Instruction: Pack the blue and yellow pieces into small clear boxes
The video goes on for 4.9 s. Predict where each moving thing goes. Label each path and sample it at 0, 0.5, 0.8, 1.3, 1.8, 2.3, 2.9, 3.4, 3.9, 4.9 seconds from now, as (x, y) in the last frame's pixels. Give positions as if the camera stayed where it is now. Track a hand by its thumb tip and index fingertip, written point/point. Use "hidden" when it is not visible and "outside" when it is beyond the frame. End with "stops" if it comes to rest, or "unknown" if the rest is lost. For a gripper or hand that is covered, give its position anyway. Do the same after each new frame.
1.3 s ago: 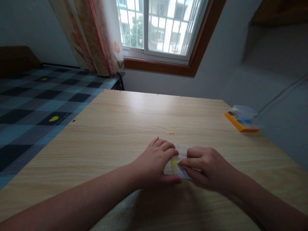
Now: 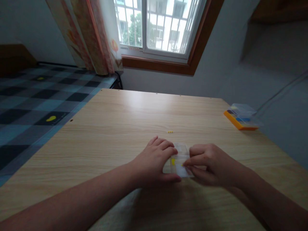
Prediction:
right hand: (191, 168)/(188, 173) (184, 166)/(178, 167) (184, 167)/(181, 170) (184, 167)/(181, 170) (184, 165)/(183, 170) (183, 165)/(183, 170) (187, 136)/(182, 135) (171, 130)/(169, 131) (170, 132)/(168, 132) (182, 164)/(179, 169)

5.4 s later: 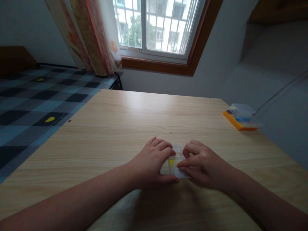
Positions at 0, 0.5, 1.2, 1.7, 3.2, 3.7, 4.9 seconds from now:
right hand: (183, 167)/(179, 172) (183, 168)/(177, 171) (183, 166)/(175, 167) (183, 166)/(177, 170) (183, 165)/(177, 169) (183, 165)/(178, 169) (175, 131)/(173, 132)

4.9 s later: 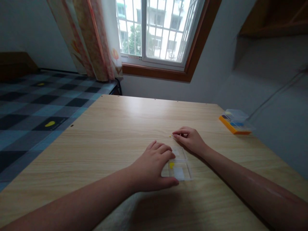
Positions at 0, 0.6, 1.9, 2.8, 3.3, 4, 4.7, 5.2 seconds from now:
tiny yellow piece: (170, 137) (180, 141) (173, 167) hidden hidden hidden hidden hidden
left hand: (176, 186)/(175, 162) (176, 186)/(175, 162) (177, 186)/(175, 162) (177, 187)/(175, 163) (176, 186)/(176, 161) (171, 178)/(175, 139) (174, 171)/(174, 161) (172, 169)/(173, 159)
right hand: (175, 135)/(172, 136) (181, 142)/(179, 145) (181, 171)/(176, 174) (182, 167)/(176, 170) (182, 149)/(176, 148) (187, 153)/(187, 158) (181, 174)/(181, 170) (179, 176)/(179, 169)

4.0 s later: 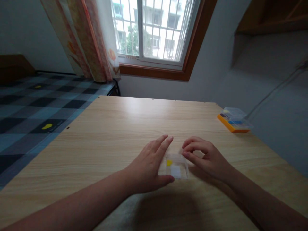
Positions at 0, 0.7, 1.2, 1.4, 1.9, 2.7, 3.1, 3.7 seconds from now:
small clear plastic box: (175, 167) (172, 165) (172, 163) (171, 162) (186, 153) (241, 121) (247, 120) (246, 120)
left hand: (169, 179)/(171, 140) (171, 171)/(171, 161) (169, 170)/(170, 160) (169, 166)/(170, 158) (153, 135)/(155, 135) (157, 140)/(157, 139) (160, 144)/(159, 141) (161, 148)/(160, 143)
right hand: (184, 153)/(184, 158) (178, 175)/(178, 171) (177, 176)/(176, 169) (177, 179)/(175, 166) (188, 160)/(183, 147) (240, 123)/(240, 118) (244, 123)/(239, 119) (244, 123)/(238, 115)

